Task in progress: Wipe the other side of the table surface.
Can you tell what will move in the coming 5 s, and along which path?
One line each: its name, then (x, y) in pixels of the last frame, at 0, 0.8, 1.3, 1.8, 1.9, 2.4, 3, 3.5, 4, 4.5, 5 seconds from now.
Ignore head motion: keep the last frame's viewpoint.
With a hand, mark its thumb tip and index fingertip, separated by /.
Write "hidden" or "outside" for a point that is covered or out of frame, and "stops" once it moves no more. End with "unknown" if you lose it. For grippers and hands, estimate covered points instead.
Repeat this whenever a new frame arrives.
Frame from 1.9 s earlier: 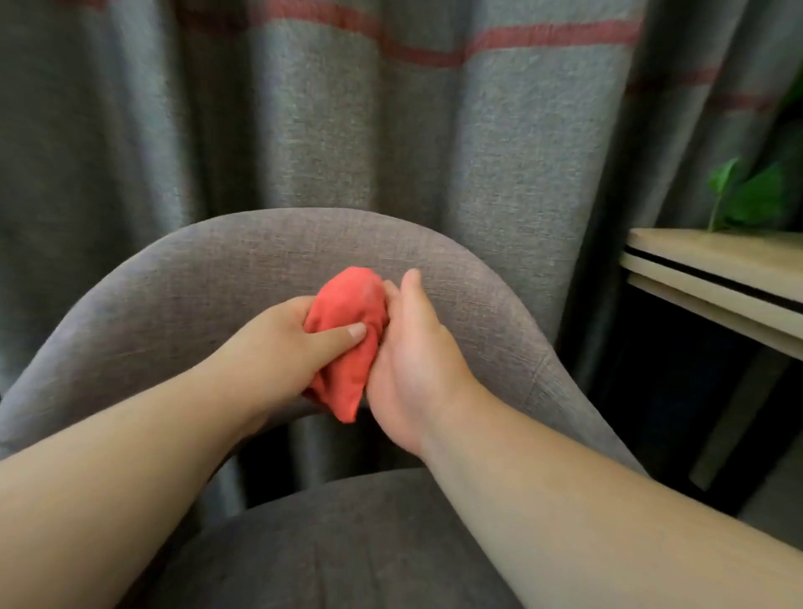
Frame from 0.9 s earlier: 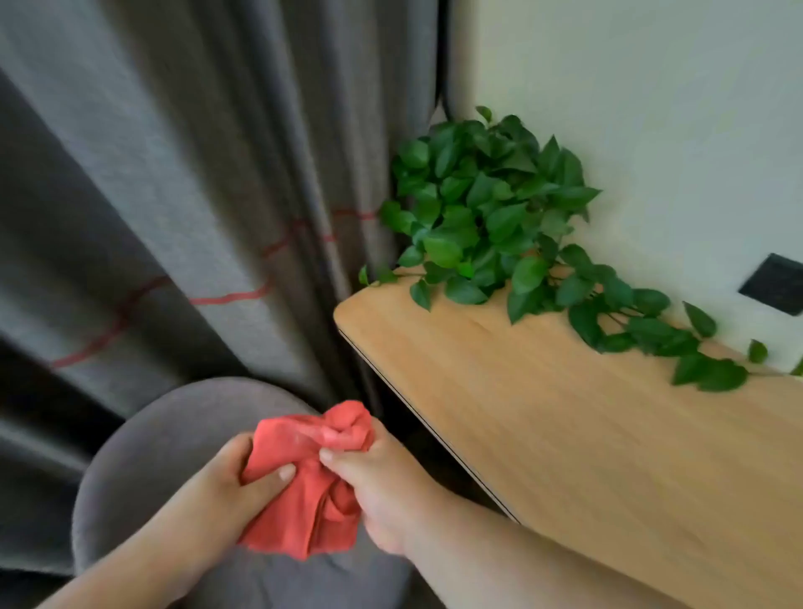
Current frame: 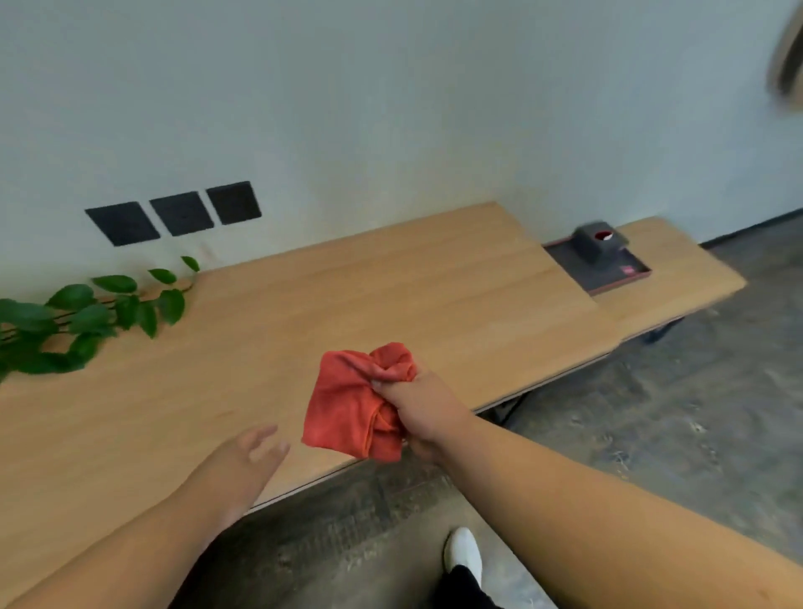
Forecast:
red cloth rag: (359, 402) (498, 313) (503, 311) (502, 312) (503, 313) (503, 315) (525, 253) (490, 215) (518, 247) (589, 316) (507, 242)
left hand: (287, 438)/(280, 425) (434, 306)/(418, 287) (432, 303)/(410, 286) (449, 277)/(432, 259) (459, 260)/(443, 242) (473, 250)/(458, 235) stops
right hand: (367, 389)/(368, 368) (508, 306)/(509, 297) (472, 302)/(491, 286) (473, 299)/(490, 288) (476, 299)/(489, 290) (475, 306)/(489, 302) (505, 241)/(524, 230) (470, 208)/(484, 204) (504, 249)/(508, 236) (570, 318)/(579, 312) (490, 247)/(505, 224)

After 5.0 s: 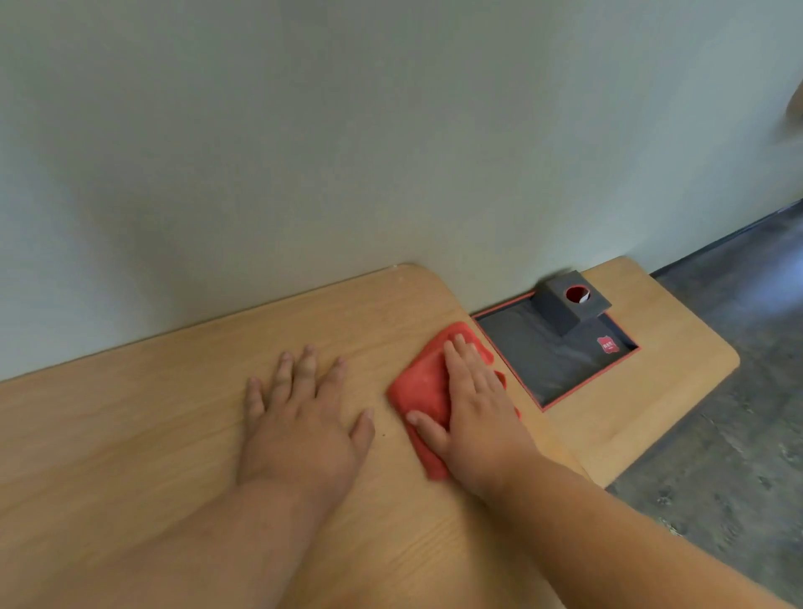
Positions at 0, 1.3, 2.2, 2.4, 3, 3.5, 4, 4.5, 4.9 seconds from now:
red cloth rag: (445, 394) (471, 462) (416, 343) (458, 401) outside outside (402, 425) (555, 608) outside
left hand: (369, 405)/(337, 347) (370, 405)/(339, 350) (371, 408)/(339, 351) (374, 410)/(336, 353) (414, 463)/(393, 396) outside/(465, 550) outside/(395, 494) (424, 599)/(415, 496) (436, 603)/(441, 524)
right hand: (406, 412)/(443, 339) (459, 516)/(446, 440) (375, 355)/(406, 311) (421, 421)/(446, 370) outside/(573, 559) outside (376, 439)/(405, 396) outside/(536, 552) outside

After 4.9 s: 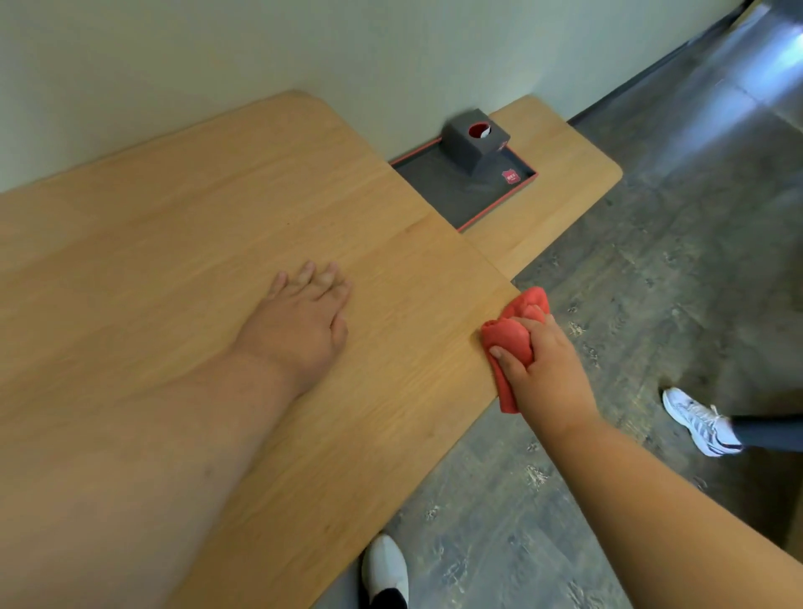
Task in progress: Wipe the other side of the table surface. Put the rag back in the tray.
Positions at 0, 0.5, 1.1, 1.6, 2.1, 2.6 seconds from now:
red cloth rag: (516, 343) (556, 384) hidden outside outside (502, 40)
left hand: (342, 309)/(345, 274) (605, 363)/(575, 330) unknown
right hand: (490, 350)/(501, 327) (710, 330)/(597, 277) unknown

